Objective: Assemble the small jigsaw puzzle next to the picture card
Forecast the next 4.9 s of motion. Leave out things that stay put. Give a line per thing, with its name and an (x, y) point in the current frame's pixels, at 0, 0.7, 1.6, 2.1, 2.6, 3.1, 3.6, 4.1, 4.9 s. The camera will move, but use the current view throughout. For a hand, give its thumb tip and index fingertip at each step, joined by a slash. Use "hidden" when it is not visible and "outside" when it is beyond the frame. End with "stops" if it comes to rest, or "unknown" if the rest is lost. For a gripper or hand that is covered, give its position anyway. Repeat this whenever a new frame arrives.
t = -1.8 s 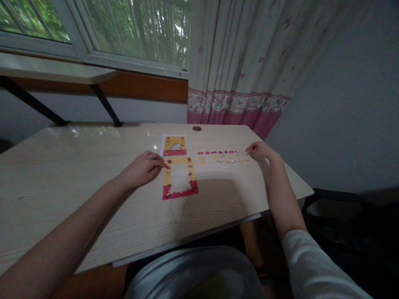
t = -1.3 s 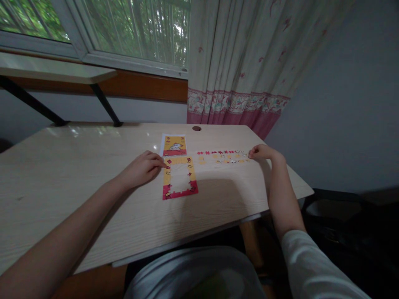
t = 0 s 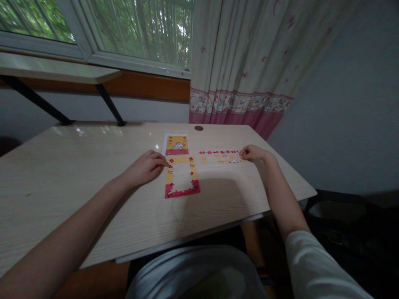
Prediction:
yellow jigsaw piece: (241, 156) (234, 149) (180, 165) (178, 164) (179, 163) (178, 164) stops
left hand: (163, 166)/(169, 167) (163, 166)/(169, 167) (176, 165)/(177, 167) (172, 161)/(173, 164) (173, 162)/(174, 165) (160, 165)/(167, 165) (162, 166)/(171, 166) stops
right hand: (241, 160)/(241, 157) (235, 151)/(238, 149) (181, 166)/(180, 156) (182, 165)/(180, 158) (183, 162)/(183, 161) (181, 165)/(182, 165) stops

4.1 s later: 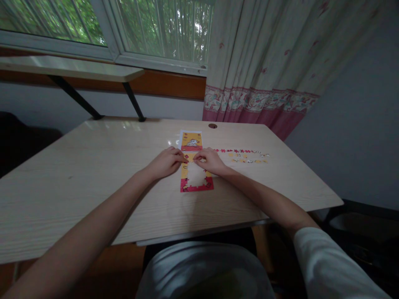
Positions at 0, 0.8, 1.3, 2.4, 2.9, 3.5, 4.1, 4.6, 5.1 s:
yellow jigsaw piece: hidden hidden hidden (246, 154) (245, 154) (246, 154) (208, 158) (197, 163) (191, 160)
left hand: (180, 161)/(188, 163) (181, 161)/(187, 163) (183, 162)/(187, 163) (175, 158)/(178, 159) (175, 158)/(179, 160) (175, 159)/(179, 160) (191, 161)/(194, 161) (194, 163)/(194, 166) (187, 156)/(189, 159)
right hand: (195, 161)/(194, 161) (196, 161)/(194, 162) (196, 162)/(194, 162) (247, 156)/(247, 157) (248, 158)/(246, 156) (247, 159)/(247, 157) (209, 159)/(208, 155) (198, 167)/(197, 161) (201, 165)/(201, 161)

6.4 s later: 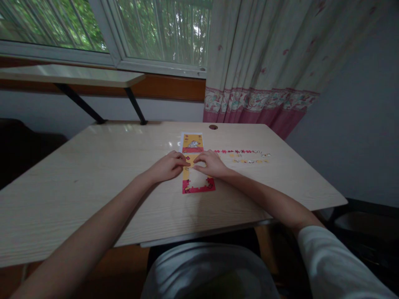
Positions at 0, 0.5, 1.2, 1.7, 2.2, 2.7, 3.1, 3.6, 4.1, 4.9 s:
yellow jigsaw piece: (219, 161) (219, 161) (219, 161) (219, 161) (219, 161) (219, 161) (219, 161) (221, 161) (221, 162) (201, 164)
left hand: (180, 167)/(190, 168) (182, 166)/(190, 166) (182, 165)/(191, 166) (179, 161)/(183, 159) (181, 161)/(182, 159) (181, 162)/(182, 159) (181, 162)/(182, 159) (181, 162)/(182, 159) (181, 162)/(181, 159) (195, 164)/(196, 166)
right hand: (193, 167)/(194, 163) (194, 167)/(194, 166) (209, 160)/(206, 159) (221, 150)/(218, 151) (245, 151)/(243, 153) (222, 160)/(220, 160) (220, 165)/(220, 163) (221, 166)/(221, 165) (222, 167)/(222, 165) (203, 165)/(203, 162)

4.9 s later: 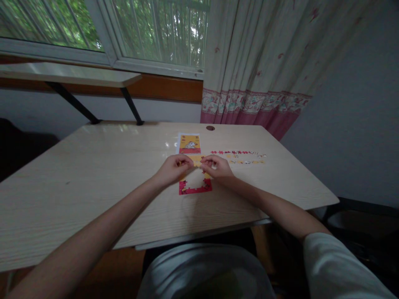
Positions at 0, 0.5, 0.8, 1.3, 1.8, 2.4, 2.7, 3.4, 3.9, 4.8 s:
left hand: (192, 165)/(193, 167) (192, 164)/(193, 166) (193, 162)/(193, 164) (183, 162)/(185, 163) (183, 162)/(185, 163) (182, 162)/(185, 163) (182, 163)/(186, 164) (184, 164)/(189, 163) (189, 165)/(196, 162) (189, 166)/(197, 163)

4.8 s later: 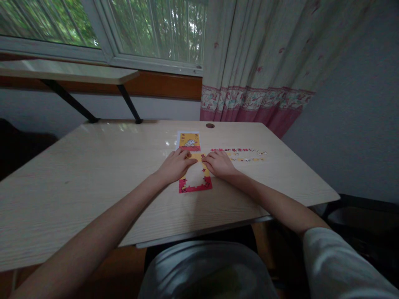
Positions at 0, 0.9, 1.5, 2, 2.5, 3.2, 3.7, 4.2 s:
left hand: (189, 164)/(196, 161) (181, 161)/(186, 163) (182, 164)/(188, 166) (180, 163)/(187, 166) (177, 163)/(183, 162) (174, 160)/(178, 159) stops
right hand: (204, 163)/(202, 160) (205, 162)/(202, 162) (205, 163)/(202, 161) (205, 163)/(202, 161) (206, 163)/(202, 160) (264, 156)/(263, 156) (268, 153)/(268, 153) (265, 151)/(268, 153)

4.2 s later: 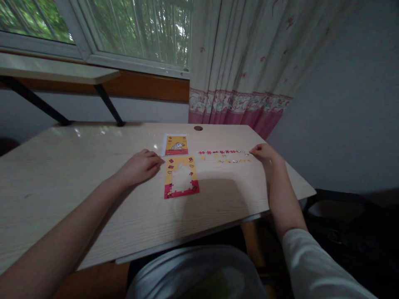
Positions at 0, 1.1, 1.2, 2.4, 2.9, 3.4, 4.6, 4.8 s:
yellow jigsaw piece with markings: (244, 161) (244, 161) (244, 161) (244, 161) (243, 162) (246, 162) (184, 170) (182, 169)
left hand: (159, 165)/(164, 163) (160, 166)/(164, 165) (160, 166)/(164, 165) (160, 165)/(163, 164) (159, 166)/(164, 164) (160, 166)/(164, 165) (180, 170)/(182, 171) (179, 169)/(180, 171)
right hand: (251, 152)/(254, 154) (245, 159)/(241, 161) (242, 159)/(242, 163) (241, 157)/(244, 156) (242, 167)/(244, 164) (247, 168)/(247, 165) (184, 168)/(185, 164) (184, 167)/(185, 165)

